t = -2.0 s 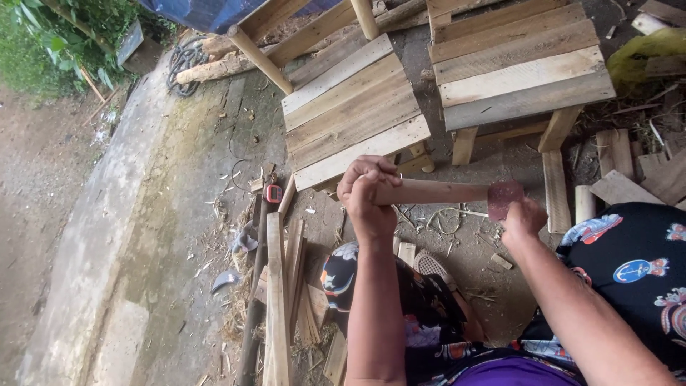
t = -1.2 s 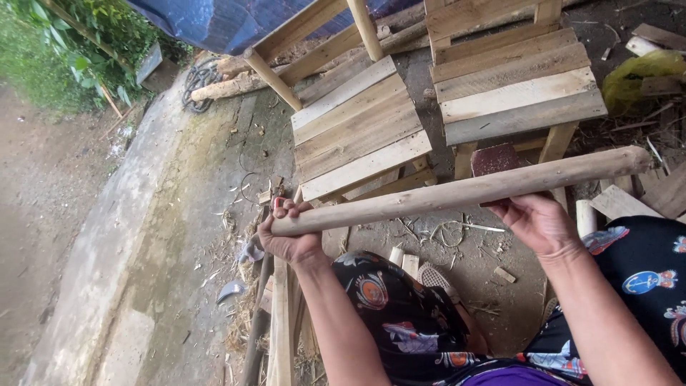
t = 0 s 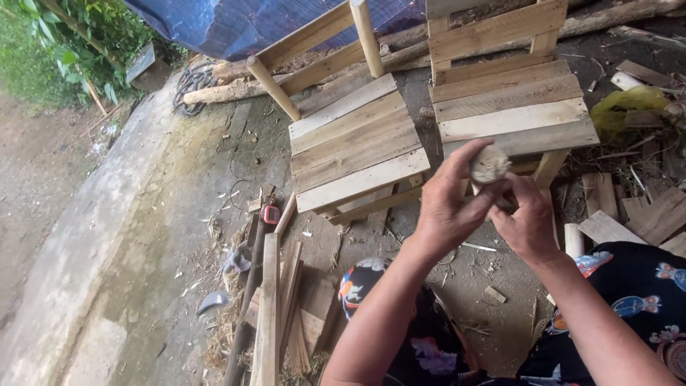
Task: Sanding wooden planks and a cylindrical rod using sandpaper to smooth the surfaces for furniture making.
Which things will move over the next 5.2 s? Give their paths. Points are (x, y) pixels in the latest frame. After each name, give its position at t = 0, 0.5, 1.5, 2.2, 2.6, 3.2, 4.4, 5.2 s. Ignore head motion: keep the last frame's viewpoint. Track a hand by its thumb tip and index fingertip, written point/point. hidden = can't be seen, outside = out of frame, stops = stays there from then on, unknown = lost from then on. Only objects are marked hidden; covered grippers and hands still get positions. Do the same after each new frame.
round wooden rod: (492, 177) (448, 180) (440, 195) (443, 206) (436, 202) (441, 202) (461, 183) (458, 184)
piece of red-brown sandpaper: (508, 196) (456, 167) (446, 183) (464, 191) (439, 187) (443, 187) (482, 177) (457, 168)
left hand: (506, 182)/(489, 134) (450, 179)/(432, 141) (430, 187)/(421, 164) (420, 186)/(409, 178) (420, 187)/(391, 161) (416, 179)/(392, 169) (442, 144)/(448, 143) (445, 152)/(441, 157)
right hand: (488, 198)/(497, 183) (474, 181)/(461, 162) (460, 191)/(448, 186) (469, 200)/(463, 201) (459, 198)/(446, 196) (462, 201)/(451, 195) (484, 189)/(478, 190) (476, 185)/(460, 184)

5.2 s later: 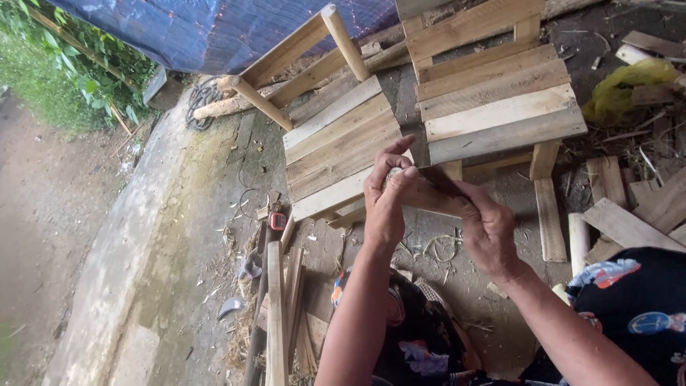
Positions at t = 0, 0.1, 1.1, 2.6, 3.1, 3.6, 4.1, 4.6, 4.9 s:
round wooden rod: (437, 199) (438, 200) (438, 204) (429, 204) (430, 202) (433, 209) (433, 208) (428, 214) (433, 219)
piece of red-brown sandpaper: (441, 180) (439, 179) (454, 185) (476, 188) (472, 193) (430, 192) (429, 188) (419, 192) (444, 205)
left hand: (414, 172)/(414, 175) (414, 175)/(414, 178) (380, 159)/(401, 170) (362, 164)/(382, 179) (354, 159)/(384, 175) (390, 171)/(391, 179) (379, 169)/(389, 138) (382, 177)/(387, 134) (373, 178)/(374, 137)
right hand: (461, 197)/(445, 196) (461, 195)/(445, 196) (472, 198)/(462, 204) (479, 206)/(477, 209) (480, 209)/(477, 215) (450, 209)/(440, 199) (454, 205)/(437, 198) (450, 209)/(433, 196) (471, 218)/(460, 210)

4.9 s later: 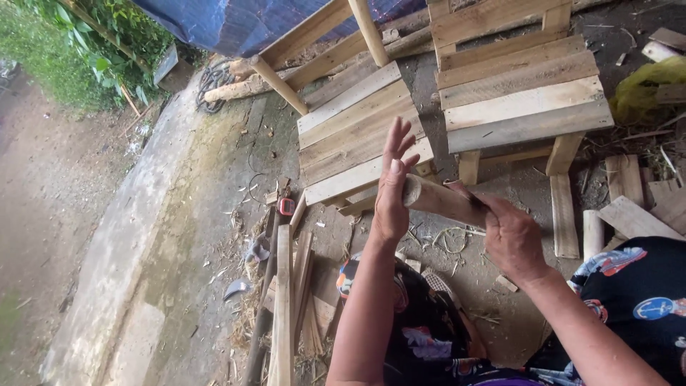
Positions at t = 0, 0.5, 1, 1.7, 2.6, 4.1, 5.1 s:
round wooden rod: (452, 205) (434, 197) (436, 202) (434, 205) (442, 202) (429, 203) (419, 208)
piece of red-brown sandpaper: (462, 193) (424, 174) (439, 193) (425, 183) (432, 182) (429, 191) (420, 196)
left hand: (396, 159)/(398, 117) (370, 157)/(404, 167) (348, 164)/(389, 167) (361, 159)/(402, 175) (411, 153)/(418, 170) (391, 170)/(400, 171) (380, 177)/(388, 186)
right hand: (489, 207)/(477, 198) (452, 195)/(437, 181) (461, 203)/(446, 193) (452, 202)/(435, 186) (463, 202)/(444, 186) (441, 209)/(427, 190) (436, 222)/(422, 207)

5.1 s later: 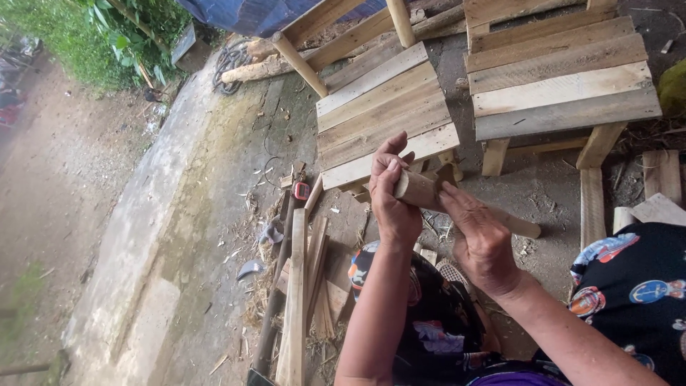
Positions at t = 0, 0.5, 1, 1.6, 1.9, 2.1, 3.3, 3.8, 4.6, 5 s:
round wooden rod: (437, 197) (434, 197) (432, 199) (435, 199) (443, 202) (435, 198) (447, 202) (452, 205) (460, 208) (451, 200)
piece of red-brown sandpaper: (438, 186) (430, 182) (426, 183) (431, 182) (454, 192) (425, 174) (440, 187) (458, 196) (496, 205) (471, 186)
left hand: (399, 164)/(407, 174) (405, 167)/(413, 176) (399, 162)/(410, 174) (396, 157)/(404, 175) (369, 157)/(399, 167) (380, 158)/(403, 167) (398, 154)/(414, 169) (396, 155)/(417, 174) (395, 155)/(424, 176) (411, 157)/(423, 164)
right hand: (454, 213)/(440, 196) (450, 211)/(433, 193) (446, 209)/(431, 191) (452, 209)/(437, 191) (470, 211)/(453, 192) (444, 208)/(426, 189) (459, 216)/(448, 194) (485, 217)/(469, 195) (511, 223)/(498, 208) (490, 224)/(480, 194)

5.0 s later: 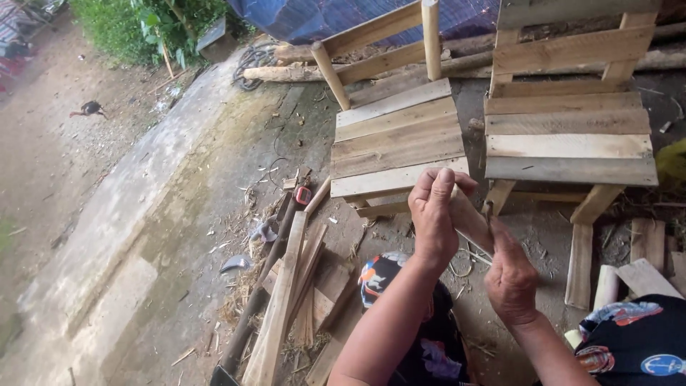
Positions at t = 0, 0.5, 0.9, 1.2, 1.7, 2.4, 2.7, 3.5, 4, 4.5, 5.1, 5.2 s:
round wooden rod: (471, 222) (480, 216) (482, 215) (481, 222) (483, 219) (490, 213) (487, 218) (482, 218) (484, 220) (477, 217) (490, 213) (497, 213)
piece of red-brown sandpaper: (488, 213) (496, 206) (490, 205) (506, 226) (513, 233) (501, 204) (508, 217) (473, 199) (483, 202) (484, 208) (464, 188) (463, 185)
left hand: (445, 173)/(454, 182) (476, 178)/(472, 168) (470, 172)/(462, 166) (458, 170)/(447, 162) (471, 171)/(444, 157) (478, 178)/(471, 162) (472, 180)/(448, 168) (425, 181)/(429, 173) (453, 190)/(436, 179) (438, 183)/(430, 174) (423, 183)/(441, 170) (433, 183)/(442, 167)
right hand: (500, 252)/(496, 222) (500, 249)/(498, 220) (498, 244)/(494, 218) (507, 252)/(503, 228) (510, 253)/(505, 230) (506, 237)/(497, 216) (510, 243)/(506, 220) (481, 231)/(474, 205) (490, 234)/(483, 212) (488, 239)/(481, 217) (472, 224)/(464, 202) (467, 223)/(456, 204)

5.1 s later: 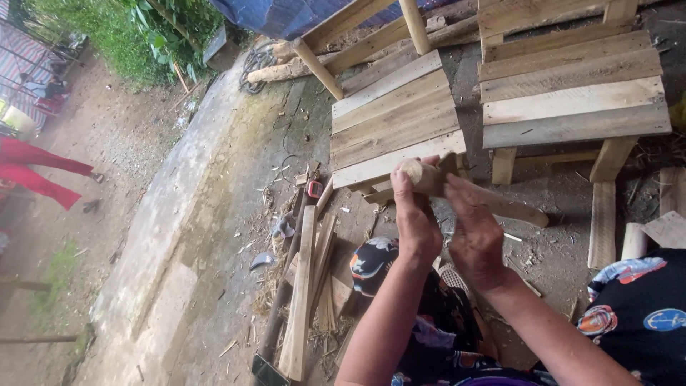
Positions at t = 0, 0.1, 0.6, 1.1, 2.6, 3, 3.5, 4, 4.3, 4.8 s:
round wooden rod: (472, 195) (476, 195) (480, 192) (472, 193) (437, 212) (457, 205) (465, 206) (462, 223) (456, 231) (348, 222)
piece of red-brown sandpaper: (447, 173) (442, 170) (457, 169) (487, 183) (541, 176) (554, 178) (569, 180) (556, 183) (529, 174) (495, 176)
left hand: (397, 174)/(418, 157) (405, 172)/(418, 155) (423, 167)/(427, 150) (422, 163)/(418, 150) (286, 270)/(287, 254) (270, 277)/(281, 259) (267, 267)/(284, 263) (367, 312)/(358, 287) (399, 320)/(389, 283) (349, 318)/(336, 302)
right hand: (459, 207)/(448, 187) (451, 207)/(437, 190) (466, 208)/(453, 186) (492, 217)/(485, 193) (533, 199)/(520, 172) (544, 195)/(527, 162) (555, 192)/(537, 161) (539, 198)/(519, 167) (522, 192)/(503, 165) (502, 193)/(489, 173)

